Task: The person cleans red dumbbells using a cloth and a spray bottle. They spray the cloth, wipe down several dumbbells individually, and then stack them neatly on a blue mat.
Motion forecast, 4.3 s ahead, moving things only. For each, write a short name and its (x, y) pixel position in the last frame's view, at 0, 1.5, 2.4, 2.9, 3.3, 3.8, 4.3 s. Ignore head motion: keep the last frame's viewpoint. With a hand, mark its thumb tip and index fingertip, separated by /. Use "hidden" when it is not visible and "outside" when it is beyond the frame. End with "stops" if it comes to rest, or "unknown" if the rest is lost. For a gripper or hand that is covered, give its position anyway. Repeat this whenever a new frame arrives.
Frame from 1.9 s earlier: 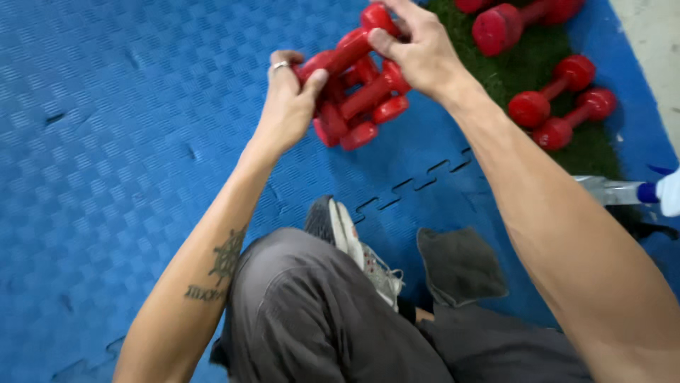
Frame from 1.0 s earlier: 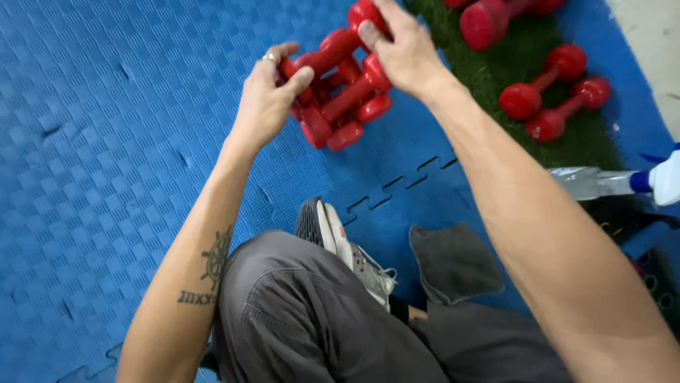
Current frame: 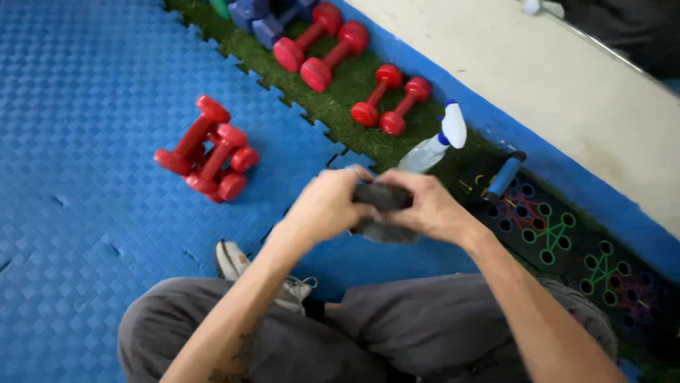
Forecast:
small red dumbbell: (376, 96) (356, 136) (289, 216) (283, 209) (301, 224) (299, 216) (307, 227)
gray cloth: (382, 209) (398, 210) (305, 229) (302, 222) (375, 195) (321, 238) (338, 221)
left hand: (377, 222)/(371, 194) (376, 129)/(365, 120) (288, 212)/(284, 207) (292, 199)/(264, 206) (304, 204)/(273, 205) (304, 203)/(274, 212) (316, 228)/(297, 210)
right hand: (378, 225)/(374, 195) (438, 210)/(428, 212) (290, 256)/(293, 229) (296, 246)/(303, 226) (370, 221)/(371, 205) (314, 259)/(316, 224) (335, 248)/(323, 229)

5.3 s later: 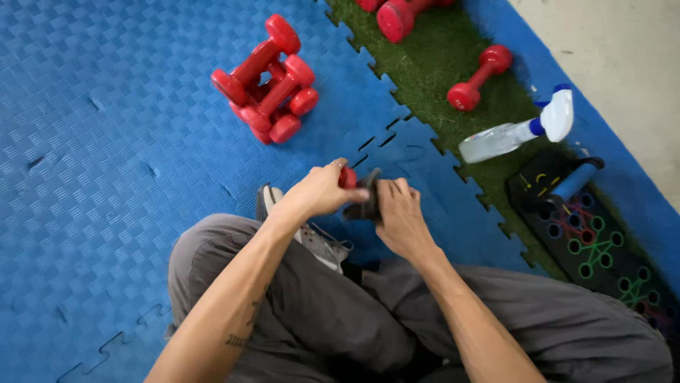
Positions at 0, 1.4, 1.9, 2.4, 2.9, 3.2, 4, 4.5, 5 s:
small red dumbbell: (350, 186) (386, 196) (393, 188) (385, 188) (400, 196) (404, 228) (408, 253) (419, 260) (376, 301)
gray cloth: (367, 199) (403, 187) (402, 166) (387, 160) (498, 153) (427, 192) (415, 185) (460, 195) (465, 238)
left hand: (373, 206)/(349, 171) (399, 217)/(394, 199) (403, 212)/(395, 184) (397, 203)/(388, 205) (422, 193)/(410, 207) (432, 242)/(412, 247) (425, 262)/(408, 243) (446, 268)/(449, 257) (422, 300)/(423, 298)
right hand: (388, 232)/(380, 201) (384, 216)/(395, 181) (394, 180)/(396, 156) (387, 165)/(391, 139) (541, 146)/(511, 110) (425, 158)/(406, 158) (403, 207)/(416, 194) (465, 234)/(476, 169) (429, 273)/(459, 211)

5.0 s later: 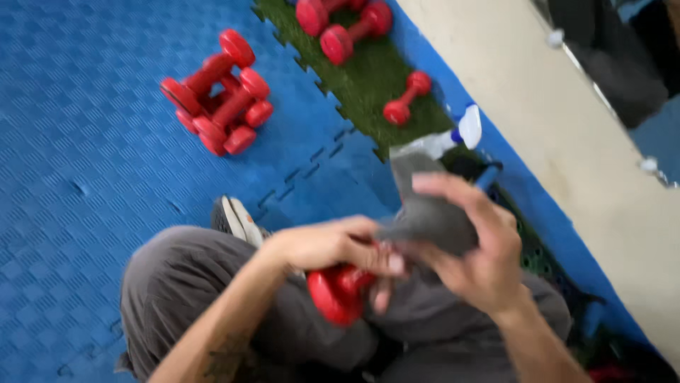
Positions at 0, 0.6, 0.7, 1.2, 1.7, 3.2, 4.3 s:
small red dumbbell: (359, 277) (407, 219) (425, 223) (403, 218) (393, 187) (389, 335) (471, 321)
gray cloth: (430, 211) (448, 185) (478, 187) (449, 165) (467, 186) (393, 304) (352, 297)
left hand: (399, 269)/(396, 272) (395, 229)/(400, 230) (412, 236)/(423, 234) (391, 229)/(408, 230) (383, 225)/(388, 203) (477, 337)/(470, 304) (462, 309)/(462, 304)
right hand: (404, 244)/(423, 190) (436, 186)/(458, 165) (469, 204)/(491, 167) (526, 191)/(498, 158) (465, 173)/(432, 162) (410, 334)/(374, 304) (413, 306)/(379, 280)

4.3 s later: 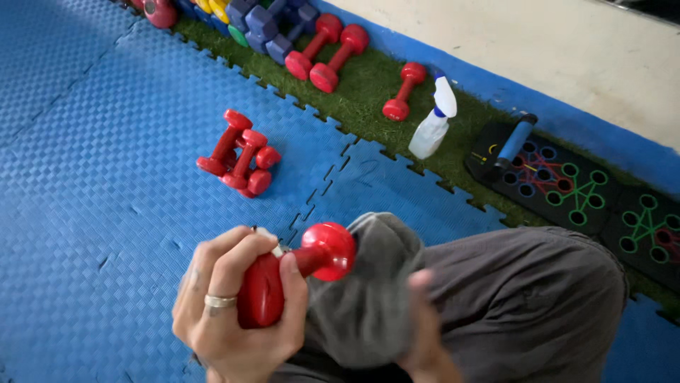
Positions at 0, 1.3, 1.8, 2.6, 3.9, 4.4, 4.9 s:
small red dumbbell: (299, 264) (323, 310) (314, 296) (286, 289) (232, 157) (231, 153) (227, 156)
gray cloth: (367, 289) (372, 269) (353, 255) (392, 217) (371, 203) stops
left hand: (290, 255)/(277, 251) (285, 317)/(282, 318) (299, 294)/(298, 299) (236, 281)/(228, 279) (214, 127)/(222, 132) (215, 125)/(223, 132) (272, 127)/(270, 116)
right hand: (417, 286)/(394, 269) (366, 253)/(362, 284) (348, 244)/(328, 250) (367, 200)/(373, 185) (236, 164)/(254, 164) (239, 168)/(259, 159) (367, 210)/(379, 188)

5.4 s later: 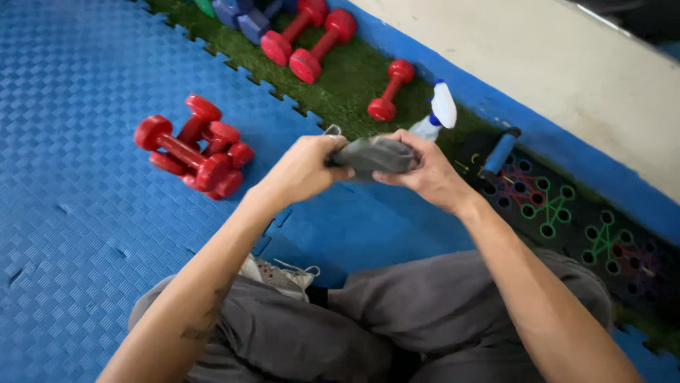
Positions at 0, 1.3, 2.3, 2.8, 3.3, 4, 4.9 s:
small red dumbbell: (391, 90) (391, 90) (391, 90) (391, 90) (391, 90) (388, 89) (321, 185)
gray cloth: (372, 157) (346, 179) (338, 208) (330, 184) (334, 205) (398, 181) (327, 192)
left hand: (356, 182)/(345, 168) (340, 183)/(338, 170) (322, 249)/(322, 247) (321, 244)/(323, 213) (304, 213)/(303, 210) (401, 116)/(374, 105) (330, 217)/(325, 215)
right hand: (369, 185)/(380, 160) (360, 179)/(368, 169) (389, 230)/(382, 234) (363, 228)/(350, 204) (356, 193)/(349, 183) (429, 179)/(407, 185) (358, 189)/(346, 207)

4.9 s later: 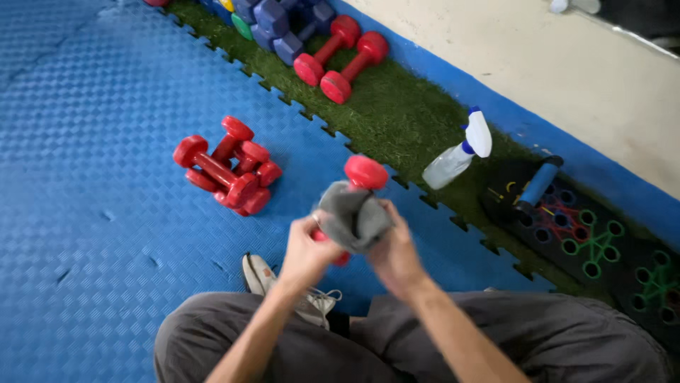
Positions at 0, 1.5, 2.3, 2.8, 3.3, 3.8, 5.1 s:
small red dumbbell: (348, 210) (361, 316) outside (334, 330) outside (355, 369) (340, 297)
gray cloth: (354, 217) (370, 335) outside (366, 317) (387, 378) hidden (356, 272)
left hand: (356, 241)/(350, 238) (388, 322)/(374, 296) outside (342, 361)/(326, 327) outside (386, 372)/(375, 334) (374, 304)/(368, 308)
right hand: (385, 216)/(373, 232) (335, 377)/(346, 344) outside/(348, 339) (385, 290)/(349, 291) (371, 342)/(364, 350) (356, 303)/(345, 303) (329, 253)/(352, 271)

